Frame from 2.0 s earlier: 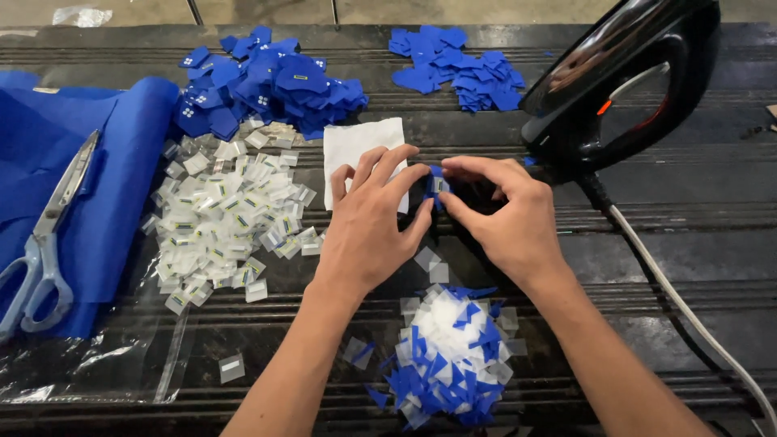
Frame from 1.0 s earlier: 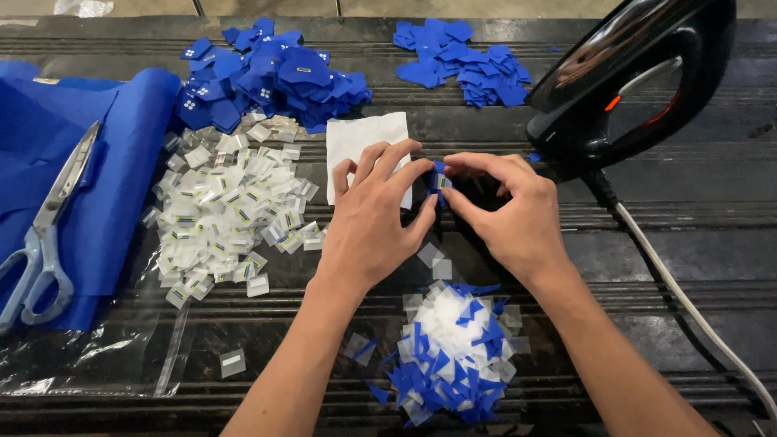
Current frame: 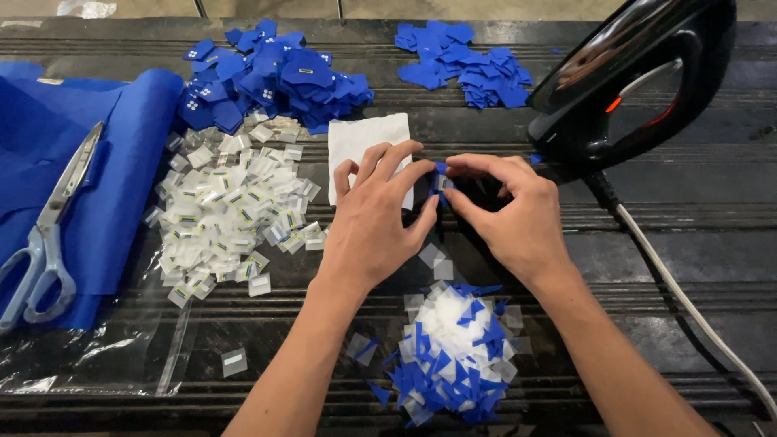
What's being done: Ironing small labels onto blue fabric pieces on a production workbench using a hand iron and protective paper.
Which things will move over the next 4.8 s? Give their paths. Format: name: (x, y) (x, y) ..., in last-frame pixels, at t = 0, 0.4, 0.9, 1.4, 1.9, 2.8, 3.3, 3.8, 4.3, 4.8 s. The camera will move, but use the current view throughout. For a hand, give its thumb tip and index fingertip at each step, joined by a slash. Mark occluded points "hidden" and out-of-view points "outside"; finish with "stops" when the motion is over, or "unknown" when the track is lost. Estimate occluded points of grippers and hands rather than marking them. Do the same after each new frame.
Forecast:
white protective paper: (370, 157) (370, 157) (370, 157) (370, 157) (369, 156) (448, 168) (445, 178) (443, 185) stops
left hand: (435, 202)/(433, 170) (435, 203)/(433, 168) (434, 203)/(430, 171) (414, 211)/(424, 159) (402, 197)/(406, 162) (395, 151)/(377, 124) (409, 169)/(402, 143) (411, 178)/(398, 151) (420, 187)/(420, 160) (413, 178)/(412, 149)
right hand: (438, 192)/(448, 163) (443, 193)/(452, 158) (440, 194)/(452, 161) (445, 193)/(454, 160) (454, 184)/(459, 156) (519, 147)/(486, 143) (471, 175)/(476, 162) (476, 176)/(481, 160) (488, 172)/(485, 156) (656, 107)/(681, 141)

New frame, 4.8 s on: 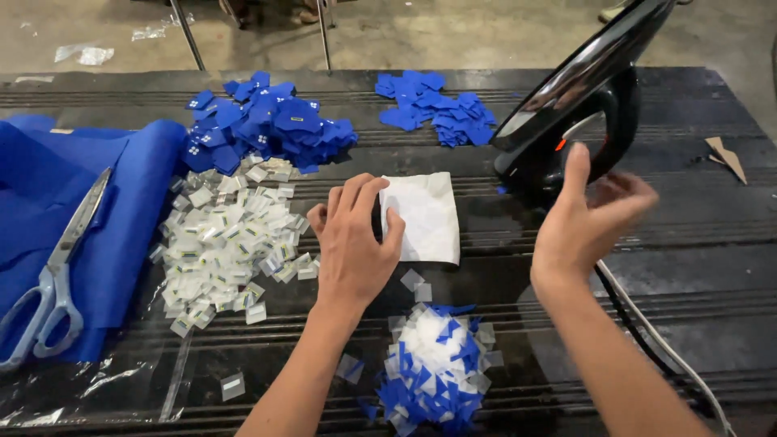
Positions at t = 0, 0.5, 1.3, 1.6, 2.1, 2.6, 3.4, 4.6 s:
black hand iron: (573, 112) (538, 106) (533, 213) (531, 215) (529, 214) (527, 216) (527, 212) (565, 106)
left hand: (390, 214)/(388, 189) (383, 210)/(378, 187) (400, 228)/(389, 188) (411, 238)/(393, 194) stops
right hand: (584, 152)/(610, 178) (564, 93)/(582, 116) (494, 148)/(533, 165) (484, 163)/(528, 178) (487, 169)/(528, 175) (485, 172)/(527, 184) (486, 163)/(526, 176) (577, 150)/(595, 150)

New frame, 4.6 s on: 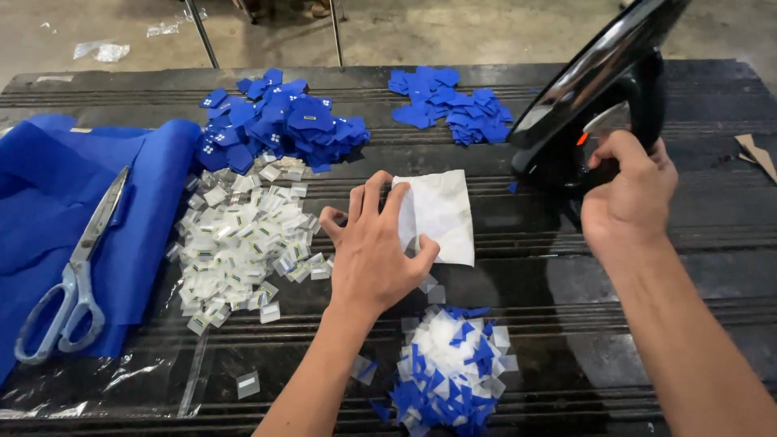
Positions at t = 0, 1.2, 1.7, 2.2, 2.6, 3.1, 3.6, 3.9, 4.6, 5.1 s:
black hand iron: (591, 107) (595, 138) stops
white protective paper: (433, 218) (432, 233) (434, 232) (434, 239) (437, 226) (428, 206) (371, 217) (373, 215) (389, 214) (389, 214)
blue fabric piece: hidden hidden hidden hidden hidden (432, 228) (434, 220) (434, 217) (435, 202) (439, 203)
small clear label film: hidden hidden hidden hidden hidden (433, 221) (436, 219) (437, 214) (441, 201) (445, 203)
left hand: (426, 240)/(407, 195) (438, 265)/(436, 212) (410, 237)/(426, 206) (474, 285)/(439, 210) (441, 252)/(433, 210) (422, 218)/(429, 202) (404, 226)/(391, 221) (394, 207)/(391, 205) (438, 216)/(425, 171) (435, 216)/(437, 185)
right hand: (601, 152)/(621, 152) (507, 200)/(511, 193) (470, 276)/(467, 273) (478, 202)/(478, 213) (490, 190)/(482, 183) (448, 225)/(439, 214) (444, 232)/(441, 220) (443, 227)/(441, 211) (442, 210)/(444, 175) (448, 216)/(447, 181)

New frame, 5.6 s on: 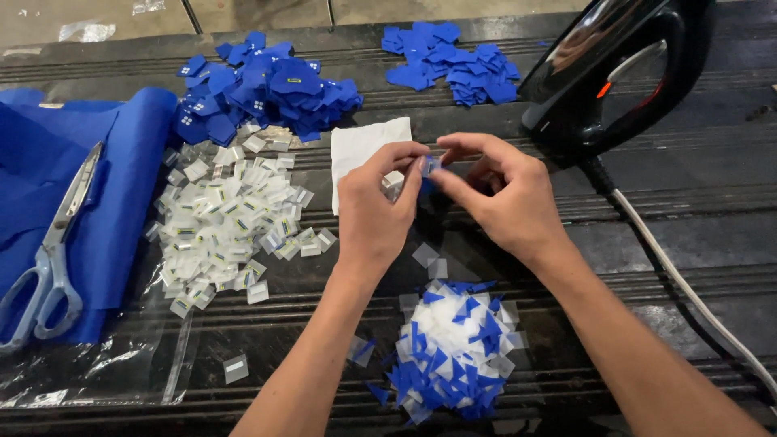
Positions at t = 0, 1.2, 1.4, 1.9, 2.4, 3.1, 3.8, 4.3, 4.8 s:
small clear label film: (432, 165) (429, 172) (429, 176) (437, 190) (439, 253) (438, 264) stops
left hand: (421, 162)/(432, 149) (417, 164)/(415, 141) (416, 164)/(415, 141) (416, 164)/(413, 142) (410, 161)/(412, 144) (416, 159)/(411, 131) stops
right hand: (434, 179)/(436, 146) (437, 173)/(434, 163) (433, 177)/(435, 168) (433, 192)/(437, 185) (444, 253)/(438, 245) (433, 170)/(443, 125) (428, 181)/(444, 132) (430, 179)/(443, 135) (433, 178)/(447, 141)

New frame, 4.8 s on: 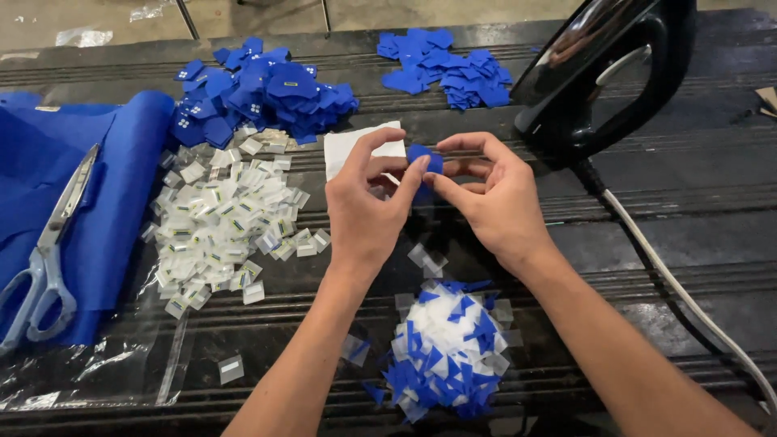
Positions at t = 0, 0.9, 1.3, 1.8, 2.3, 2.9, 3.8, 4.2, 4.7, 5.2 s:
blue fabric piece: (424, 164) (419, 168) (418, 167) (420, 161) (287, 83) stops
blue fabric piece: (404, 80) (404, 80) (404, 80) (404, 80) (404, 80) (404, 80) (400, 87) (414, 98) (448, 156) (424, 174)
left hand: (425, 161)/(405, 132) (416, 163)/(395, 130) (404, 155)/(392, 130) (411, 160)/(397, 133) (310, 98)/(308, 90) (311, 78)/(308, 69) (427, 120)/(418, 104) (432, 115)/(421, 108) (429, 163)/(434, 133) (393, 170)/(397, 146)
right hand: (427, 178)/(441, 142) (423, 174)/(437, 137) (430, 173)/(440, 141) (433, 167)/(447, 154) (444, 168)/(443, 157) (440, 166)/(442, 163) (442, 173)/(435, 161) (441, 173)/(435, 163) (471, 131)/(460, 134) (426, 176)/(432, 156)

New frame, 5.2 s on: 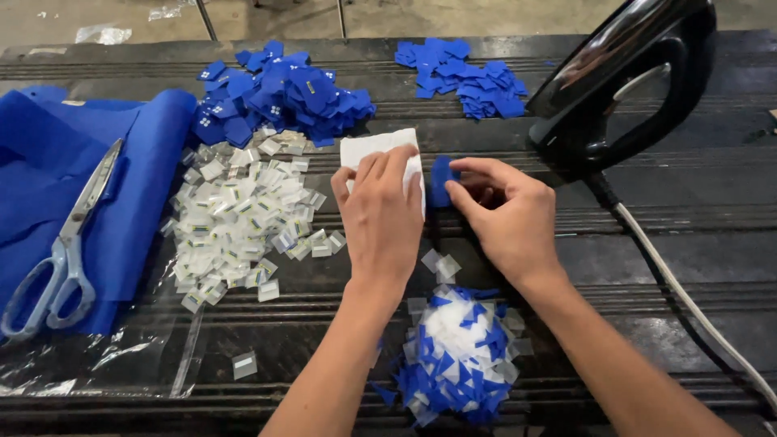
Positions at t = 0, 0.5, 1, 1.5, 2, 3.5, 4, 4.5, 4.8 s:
small clear label film: hidden hidden hidden hidden hidden (330, 241) (383, 171) (463, 168) (457, 166)
left hand: (412, 175)/(417, 152) (434, 185)/(438, 173) (440, 196)/(441, 185) (442, 200)/(442, 185) (436, 198)/(436, 183) (335, 246)/(336, 230) (392, 167)/(396, 156) (465, 174)/(467, 162) (462, 174)/(458, 150)
right hand: (444, 183)/(451, 163) (440, 189)/(445, 182) (448, 188)/(451, 179) (457, 189)/(456, 178) (450, 191)/(452, 181) (456, 185)/(455, 178) (459, 177)/(457, 173) (474, 161)/(469, 153) (471, 164)/(469, 157)

